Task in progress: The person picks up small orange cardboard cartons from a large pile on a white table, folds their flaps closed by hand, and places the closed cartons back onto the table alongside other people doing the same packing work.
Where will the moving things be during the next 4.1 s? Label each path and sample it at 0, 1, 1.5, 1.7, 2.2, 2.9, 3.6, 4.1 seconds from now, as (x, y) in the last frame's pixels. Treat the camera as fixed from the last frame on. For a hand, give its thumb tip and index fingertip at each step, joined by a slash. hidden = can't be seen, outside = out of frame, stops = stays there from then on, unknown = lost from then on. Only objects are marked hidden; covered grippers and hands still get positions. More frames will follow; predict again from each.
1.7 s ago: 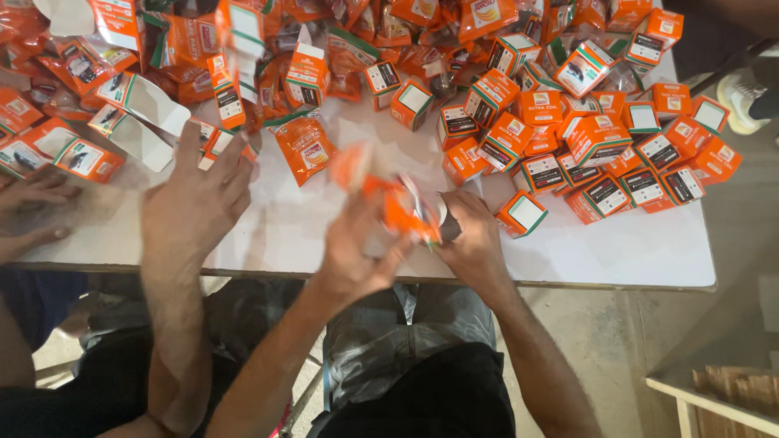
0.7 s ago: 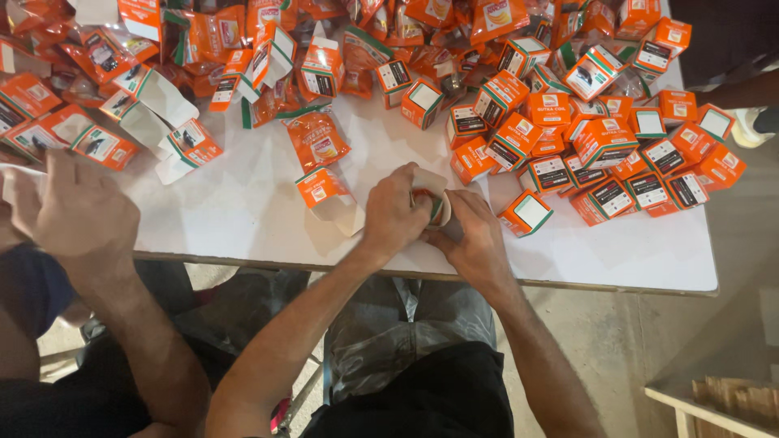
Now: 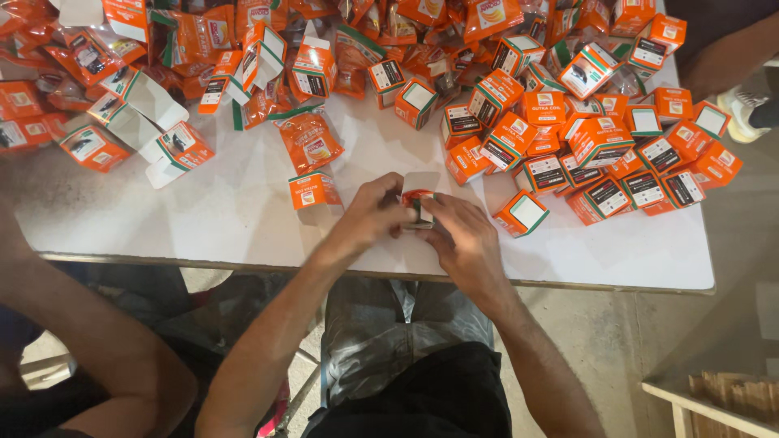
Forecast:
small orange carton: (419, 207) (419, 219) (420, 219) (426, 217) (571, 73) stops
small orange carton: (313, 192) (313, 192) (313, 192) (313, 192) (301, 192) (415, 218) (438, 225) (421, 207)
orange plastic packet: (309, 139) (309, 139) (309, 139) (309, 139) (309, 139) (330, 173) (419, 224) (419, 219)
left hand: (409, 209)/(416, 199) (417, 239)/(422, 216) (413, 245)/(416, 229) (413, 244)/(409, 234) (342, 197)/(286, 162) (314, 170)/(336, 150) (408, 237)/(415, 207) (416, 225)/(417, 210)
right hand: (421, 236)/(428, 199) (423, 237)/(448, 203) (421, 239)/(439, 209) (423, 237)/(426, 224) (539, 117)/(614, 61) (407, 242)/(423, 202) (417, 240)/(429, 212) (416, 247)/(429, 205)

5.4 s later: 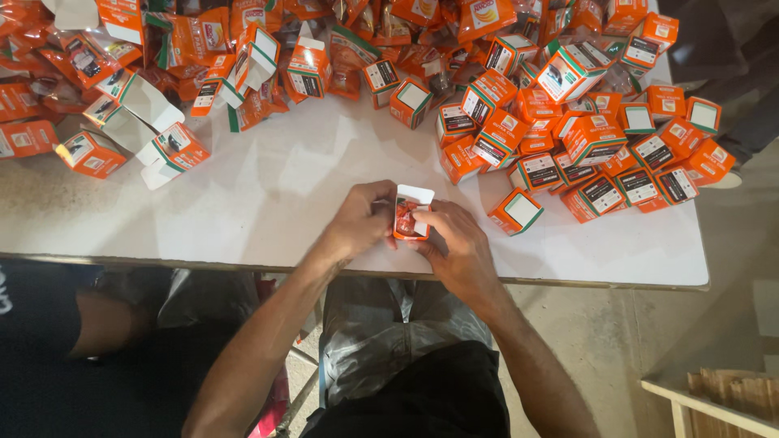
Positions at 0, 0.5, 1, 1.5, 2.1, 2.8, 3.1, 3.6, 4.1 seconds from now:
small orange carton: (413, 215) (417, 222) (417, 222) (417, 225) (483, 76) stops
small orange carton: (254, 58) (254, 58) (254, 58) (254, 58) (252, 57) (402, 198) stops
orange plastic packet: (258, 106) (258, 106) (258, 106) (258, 106) (274, 114) (287, 120) (343, 170) (408, 212) (402, 204)
left hand: (393, 208)/(406, 210) (402, 216)/(415, 198) (414, 243)/(419, 221) (412, 248)/(414, 234) (234, 55)/(235, 36) (293, 153)/(291, 119) (338, 197)/(334, 172) (405, 233)/(405, 204) (407, 201)/(401, 180)
right hand: (410, 245)/(416, 214) (410, 244)/(423, 220) (415, 243)/(447, 218) (418, 244)/(429, 200) (463, 156)/(507, 94) (407, 222)/(422, 179) (414, 227)/(420, 191) stops

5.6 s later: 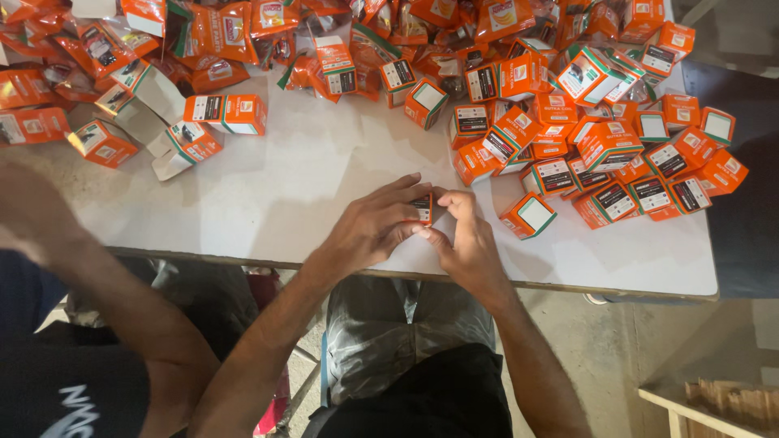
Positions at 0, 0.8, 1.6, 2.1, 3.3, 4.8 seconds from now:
small orange carton: (420, 209) (553, 59) stops
small orange carton: (336, 67) (334, 60) (416, 192) (435, 209) (409, 196) (414, 208)
orange plastic packet: (304, 75) hidden (323, 100) (417, 209) (404, 200) hidden
left hand: (420, 232)/(418, 214) (369, 60)/(295, 28) (319, 114)/(321, 91) (406, 221)/(409, 212) (390, 193)/(407, 188) (404, 232)/(413, 217)
right hand: (419, 227)/(444, 200) (516, 115)/(559, 68) (416, 214)/(435, 174) (425, 225)/(431, 186) (418, 221)/(418, 188) (418, 226)/(432, 193)

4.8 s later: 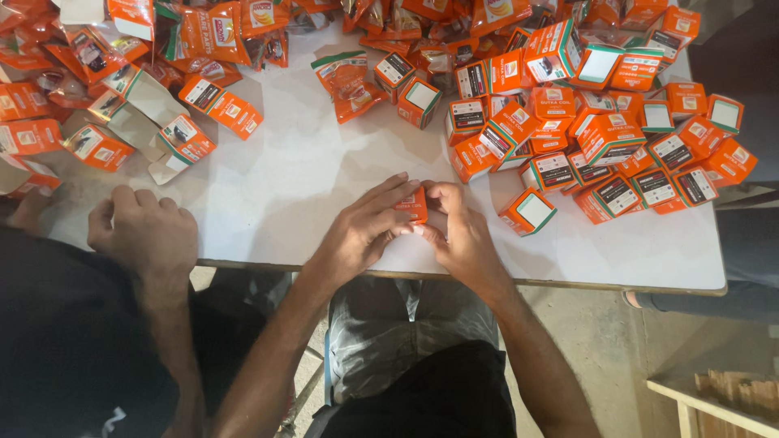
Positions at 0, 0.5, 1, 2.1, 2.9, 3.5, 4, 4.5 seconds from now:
small orange carton: (413, 207) (462, 171) (546, 69) stops
small orange carton: (220, 106) (220, 106) (250, 108) (420, 205) (410, 202) (408, 204) (411, 212) (414, 205)
orange plastic packet: (347, 85) (347, 85) (347, 85) (384, 205) (406, 206) (403, 207) hidden hidden
left hand: (403, 231)/(411, 216) (365, 208)/(347, 162) (281, 119)/(251, 96) (389, 211)/(369, 199) (405, 201)/(400, 186) (390, 201)/(406, 195) (405, 219)/(419, 193) (412, 230)/(415, 214)
right hand: (417, 224)/(431, 190) (472, 206)/(450, 189) (496, 154)/(521, 104) (416, 230)/(427, 193) (411, 236)/(422, 196) (416, 231)/(417, 200) (417, 233)/(426, 203) (423, 229)/(434, 195)

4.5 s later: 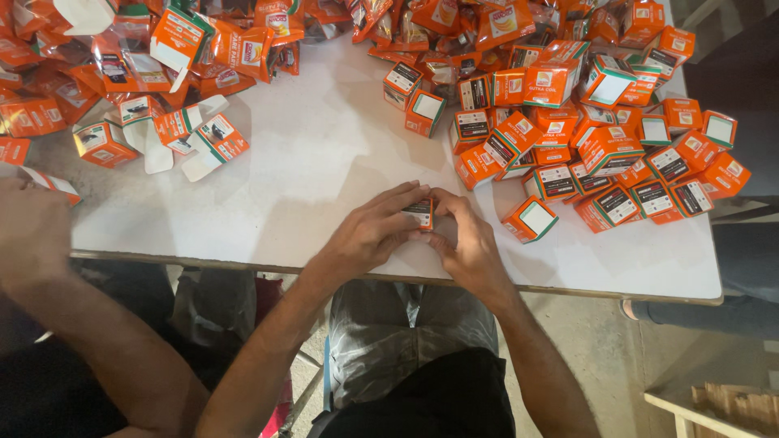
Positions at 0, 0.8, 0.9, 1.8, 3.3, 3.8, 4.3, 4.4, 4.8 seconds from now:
small orange carton: (419, 212) (544, 77) (550, 73) (554, 78) stops
small orange carton: hidden outside outside (416, 198) (436, 206) (420, 202) (420, 199) (420, 199) (423, 209)
left hand: (416, 236)/(419, 220) (381, 120)/(372, 96) (399, 55)/(377, 34) (389, 174)/(394, 167) (424, 210)/(426, 201) (421, 187)/(416, 186) (416, 189)/(411, 193) (415, 192)/(412, 187) (420, 228)/(425, 206)
right hand: (426, 236)/(438, 202) (466, 130)/(485, 121) (458, 132)/(480, 118) (410, 219)/(433, 177) (423, 229)/(433, 188) (424, 228)/(433, 187) (427, 227)/(424, 194) (427, 227)/(425, 194) (429, 226)/(448, 197)

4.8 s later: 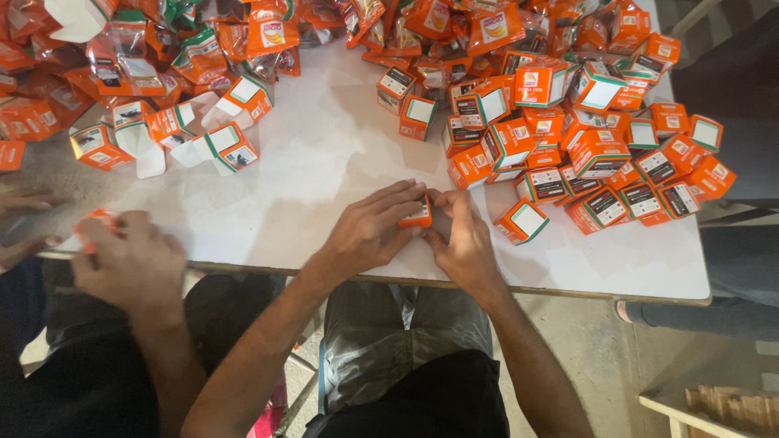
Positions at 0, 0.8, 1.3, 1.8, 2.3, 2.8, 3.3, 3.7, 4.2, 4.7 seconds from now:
small orange carton: (416, 212) (416, 218) (538, 86) (526, 100) stops
orange plastic packet: (271, 32) (271, 32) (271, 32) (274, 27) (276, 23) (347, 135) (418, 224) (410, 217) (407, 210) hidden
left hand: (413, 231)/(418, 209) (410, 242)/(411, 213) (331, 104)/(314, 73) unknown
right hand: (422, 229)/(441, 200) (427, 235)/(426, 193) (500, 121)/(540, 70) (456, 192)/(491, 141) (405, 230)/(424, 195) (414, 240)/(431, 199) (418, 247)/(429, 199) (411, 246)/(424, 197) (418, 243)/(422, 206) (418, 244)/(422, 220)

